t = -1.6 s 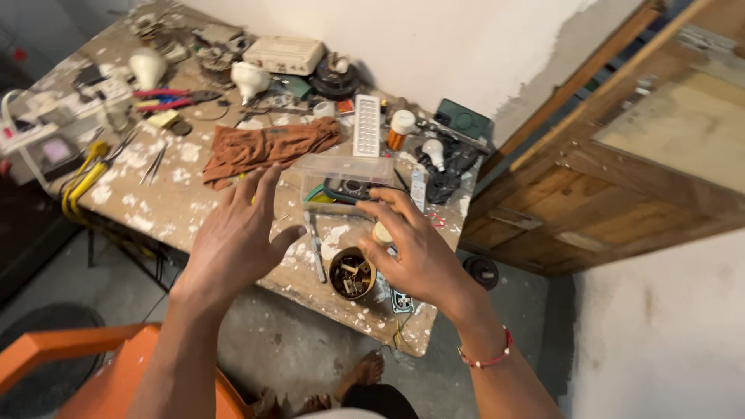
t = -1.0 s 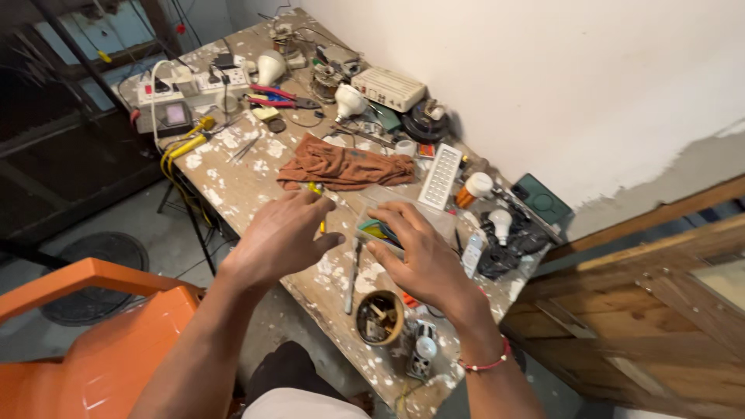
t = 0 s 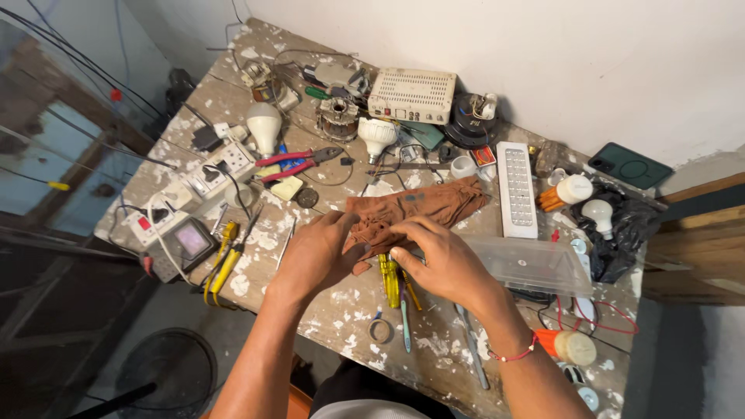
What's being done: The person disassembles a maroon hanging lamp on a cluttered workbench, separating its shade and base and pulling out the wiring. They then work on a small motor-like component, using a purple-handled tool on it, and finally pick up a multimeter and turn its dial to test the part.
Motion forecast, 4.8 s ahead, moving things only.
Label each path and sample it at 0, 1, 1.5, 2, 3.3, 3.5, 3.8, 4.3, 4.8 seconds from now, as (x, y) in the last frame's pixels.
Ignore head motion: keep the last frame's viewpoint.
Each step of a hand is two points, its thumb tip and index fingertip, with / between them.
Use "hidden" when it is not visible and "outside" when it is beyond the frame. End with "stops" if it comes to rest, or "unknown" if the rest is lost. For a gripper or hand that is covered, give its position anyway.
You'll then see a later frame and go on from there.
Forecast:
motor-like copper coil in white plastic frame: (338, 119) (338, 119) (338, 119) (338, 119) (341, 116) (340, 113) (341, 121) (338, 113) (311, 116)
left hand: (363, 249)/(355, 219) (349, 213)/(341, 168) (354, 170)/(344, 133) (354, 138)/(322, 92) (340, 136)/(339, 98) (338, 132)/(336, 97) (336, 144)/(337, 104) (342, 123)/(327, 89) (301, 105)/(310, 109)
right hand: (393, 254)/(394, 230) (366, 200)/(374, 180) (376, 177)/(383, 160) (376, 170)/(381, 155) (381, 173)/(387, 160) (382, 173)/(387, 160) (389, 177)/(393, 161) (392, 196)/(398, 182) (396, 210)/(402, 192)

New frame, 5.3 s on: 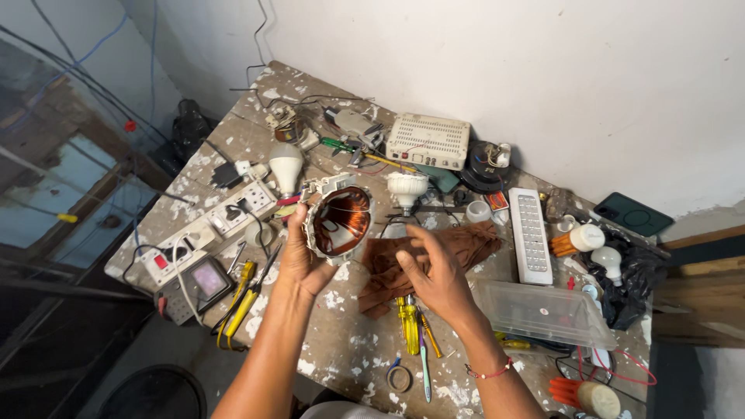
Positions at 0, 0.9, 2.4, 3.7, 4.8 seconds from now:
motor-like copper coil in white plastic frame: (338, 218) (474, 210) (431, 236) (335, 269) (347, 273)
left hand: (299, 202)/(326, 192) (400, 298)/(378, 244) (315, 185)/(321, 176) (287, 302)/(277, 284) (348, 287)/(331, 268)
right hand: (399, 255)/(410, 225) (525, 199)/(463, 185) (461, 222)/(429, 227) (339, 271)/(330, 238) (391, 271)/(408, 237)

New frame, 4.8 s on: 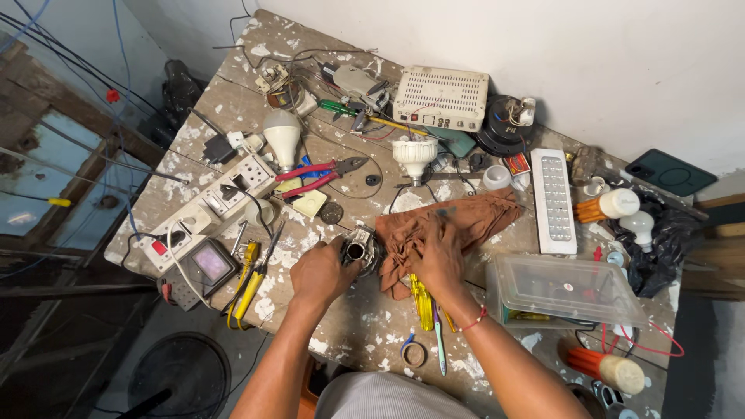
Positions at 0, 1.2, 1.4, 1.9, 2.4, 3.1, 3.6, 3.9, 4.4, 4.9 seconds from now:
purple and mint toothbrush: (439, 335) (439, 335) (439, 335) (461, 324) (392, 273) (389, 259) (383, 266) (387, 260) (387, 258) (399, 249)
left hand: (363, 265)/(343, 245) (365, 265)/(346, 250) (365, 266)/(344, 250) (373, 272)/(336, 237) (369, 267)/(338, 236) (372, 272)/(339, 238) (372, 273)/(339, 243) (374, 272)/(340, 241) stops
right hand: (408, 246)/(425, 210) (468, 261)/(475, 255) (439, 341)/(450, 341) (462, 355)/(476, 352) (422, 291)/(411, 276) (407, 255)/(397, 256) (394, 276)/(396, 269) (407, 273)/(405, 263) (408, 254)/(402, 241) (410, 246)/(406, 232)

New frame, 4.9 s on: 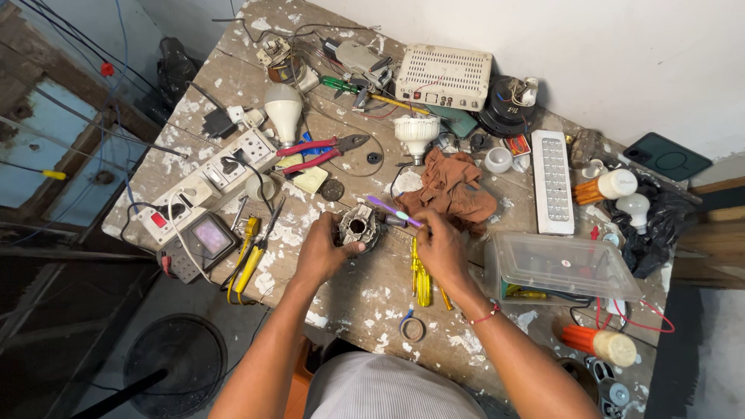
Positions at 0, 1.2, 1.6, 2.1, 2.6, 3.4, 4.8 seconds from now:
purple and mint toothbrush: (400, 215) (387, 229) (387, 225) (384, 219) (393, 207) (395, 219) (386, 219)
left hand: (381, 239)/(345, 208) (380, 225)/(350, 208) (377, 217)/(344, 199) (371, 226)/(343, 209) (366, 235)/(343, 220) (368, 241)/(335, 229) (360, 234)/(332, 223)
right hand: (412, 215)/(408, 201) (387, 233)/(385, 218) (386, 226)/(383, 215) (388, 226)/(387, 219) (398, 215)/(396, 207) (400, 225)/(397, 216) (390, 220)/(389, 211)

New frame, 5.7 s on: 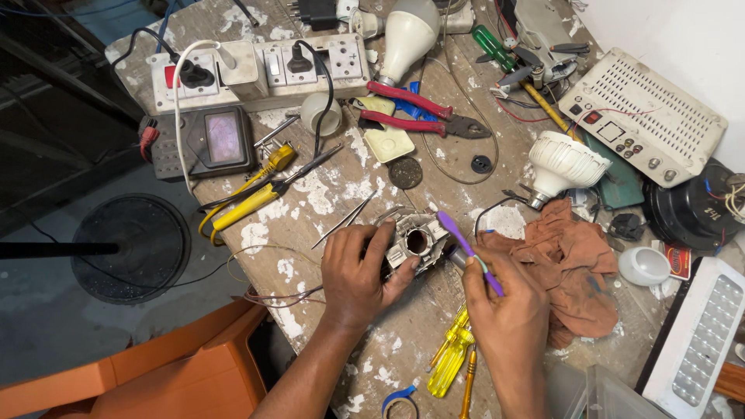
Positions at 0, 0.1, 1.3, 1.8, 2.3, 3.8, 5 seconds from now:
motor-like copper coil in white plastic frame: (414, 242) (415, 242) (408, 248) (398, 242) (394, 250) (396, 260) (407, 262)
purple and mint toothbrush: (475, 258) (475, 258) (479, 291) (438, 266) (459, 270) (453, 288) (473, 290)
left hand: (418, 257)/(391, 220) (418, 257)/(390, 220) (404, 253)/(370, 225) (392, 245)/(361, 231) (391, 271)/(361, 197) (398, 294)/(378, 230) (406, 297)/(384, 228)
right hand: (471, 263)/(474, 247) (471, 263)/(474, 247) (480, 309)/(486, 298) (433, 287)/(456, 265) (437, 277)/(451, 254) (449, 295)/(456, 287) (473, 293)/(479, 283)

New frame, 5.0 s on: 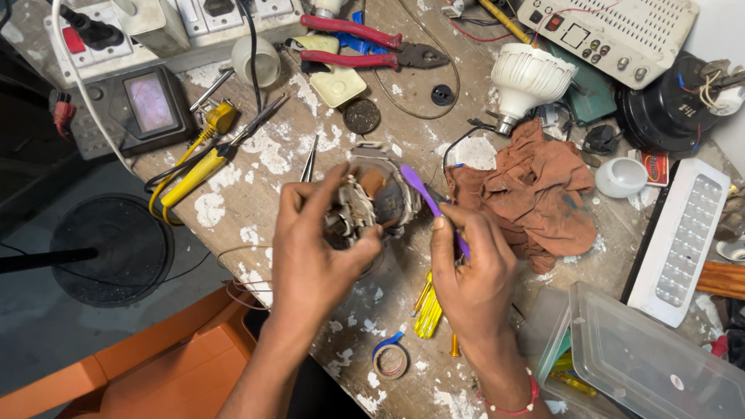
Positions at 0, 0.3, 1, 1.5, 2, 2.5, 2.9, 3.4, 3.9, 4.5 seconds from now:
motor-like copper coil in white plastic frame: (370, 200) (377, 198) (374, 193) (384, 197) (379, 197) (384, 219) (395, 241) (401, 240) (398, 245) (414, 254)
purple and mint toothbrush: (441, 218) (449, 192) (443, 199) (449, 208) (461, 202) (444, 226) (441, 263) (431, 269) (449, 242) (453, 270)
left hand: (374, 236)/(340, 168) (380, 243)/(346, 171) (379, 232)/(352, 157) (381, 234)/(361, 163) (377, 239)/(353, 167) (372, 273)/(351, 195) (379, 294)/(372, 226) (382, 299)/(379, 232) (387, 300)/(391, 243) (395, 316)/(418, 270)
right hand: (441, 220)/(447, 209) (452, 194)/(455, 185) (443, 202)/(447, 193) (452, 215)/(458, 206) (459, 211)/(467, 201) (438, 237)/(449, 216) (443, 286)/(448, 262) (441, 288)/(441, 267) (460, 269)/(460, 250) (471, 290)/(467, 267)

